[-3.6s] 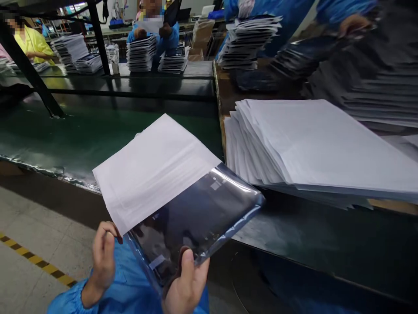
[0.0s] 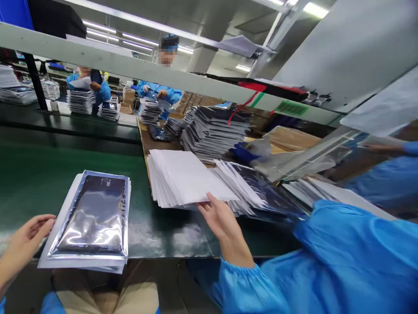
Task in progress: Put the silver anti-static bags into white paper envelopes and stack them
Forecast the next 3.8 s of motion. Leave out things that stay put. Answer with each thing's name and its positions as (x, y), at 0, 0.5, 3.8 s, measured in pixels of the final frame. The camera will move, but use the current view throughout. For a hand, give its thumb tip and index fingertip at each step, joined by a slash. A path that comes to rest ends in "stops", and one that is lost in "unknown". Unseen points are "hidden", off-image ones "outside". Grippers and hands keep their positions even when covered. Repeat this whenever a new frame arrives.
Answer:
white paper envelope: (189, 176) (197, 183) (197, 183)
silver anti-static bag: (93, 215) (99, 216) (129, 267)
white paper envelope: (60, 220) (60, 220) (98, 204)
left hand: (60, 220)/(58, 219) (70, 213)/(65, 218) (60, 254)/(58, 252)
right hand: (210, 197)/(213, 195) (124, 222)/(129, 229) (149, 277)/(152, 261)

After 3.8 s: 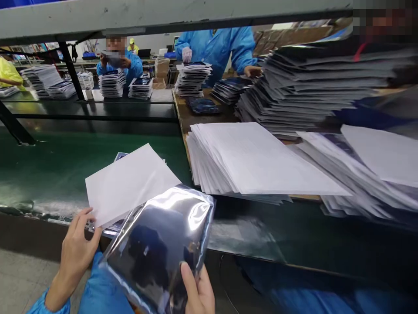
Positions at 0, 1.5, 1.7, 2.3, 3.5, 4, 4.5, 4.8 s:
silver anti-static bag: (163, 247) hidden outside outside hidden hidden hidden hidden
white paper envelope: (129, 183) (110, 208) (115, 243) (128, 278) (112, 300) (167, 241) (272, 129) (271, 149)
left hand: (99, 224)/(97, 222) (67, 249)/(77, 242) (65, 270)/(74, 268) (89, 289)/(92, 297) outside unknown

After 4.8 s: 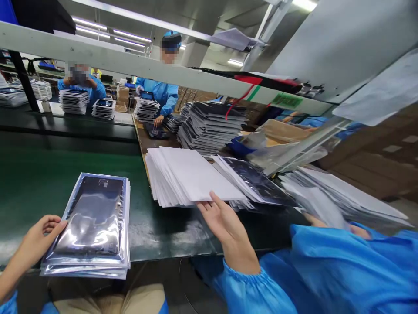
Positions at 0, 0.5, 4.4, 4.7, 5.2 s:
silver anti-static bag: (91, 218) (96, 210) (137, 272) (135, 273) (128, 275)
white paper envelope: hidden hidden (92, 223) (89, 226) (81, 233)
left hand: (68, 222)/(62, 224) (69, 212)/(64, 215) (68, 293)/(81, 262) (61, 306)/outside outside
right hand: (207, 191)/(211, 191) (203, 191)/(211, 193) (153, 297)/(150, 288) (152, 294)/(149, 281) (144, 289)/(143, 279)

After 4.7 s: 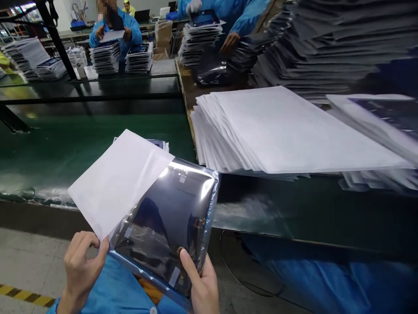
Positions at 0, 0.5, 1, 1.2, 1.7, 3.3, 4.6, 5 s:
silver anti-static bag: (167, 227) (159, 227) (160, 232) (168, 230) (128, 254) hidden hidden hidden
white paper envelope: (120, 181) (113, 187) (105, 196) (118, 200) (93, 215) (115, 288) (236, 112) (280, 107)
left hand: (102, 237)/(100, 249) (99, 247)/(104, 249) (94, 263)/(98, 265) (101, 274)/(106, 277) (63, 256)/(70, 249) outside/(92, 313) (73, 201)/(81, 191) (97, 183)/(94, 181)
right hand: (183, 248)/(181, 236) (176, 242)/(174, 233) (168, 254)/(172, 240) (164, 263)/(174, 248) (127, 310)/(134, 290) (158, 296)/(158, 275) (301, 142)/(299, 134) (325, 128)/(324, 126)

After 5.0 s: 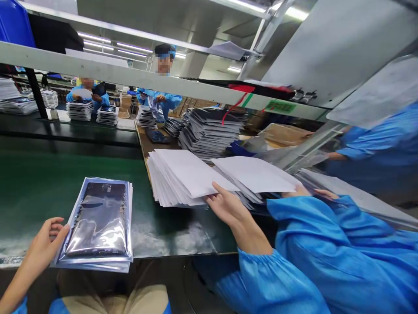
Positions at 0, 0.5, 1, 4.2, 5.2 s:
white paper envelope: (195, 173) (197, 181) stops
silver anti-static bag: (98, 220) (103, 220) (109, 215) (135, 252) (125, 258)
white paper envelope: hidden hidden hidden (95, 218) (83, 219)
left hand: (72, 225)/(66, 223) (74, 225)/(71, 231) (89, 228)/(89, 212) (76, 288)/(79, 288) outside
right hand: (214, 185)/(214, 184) (126, 229)/(131, 235) (131, 229)/(130, 227) (153, 280)/(152, 267) (134, 307)/(135, 301)

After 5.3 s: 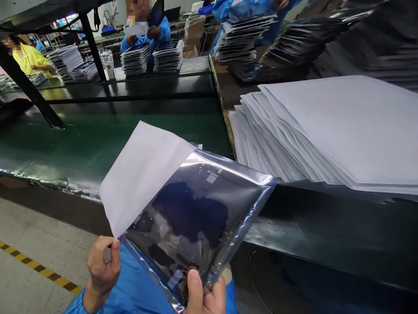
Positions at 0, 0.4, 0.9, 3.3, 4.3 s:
silver anti-static bag: (189, 221) (201, 224) (203, 228) (142, 304) outside
white paper envelope: (140, 173) (154, 168) (152, 178) (133, 243) (147, 301)
left hand: (114, 241)/(117, 242) (114, 233)/(121, 230) (118, 220)/(121, 219) (107, 259)/(105, 251) (112, 306)/(117, 312)

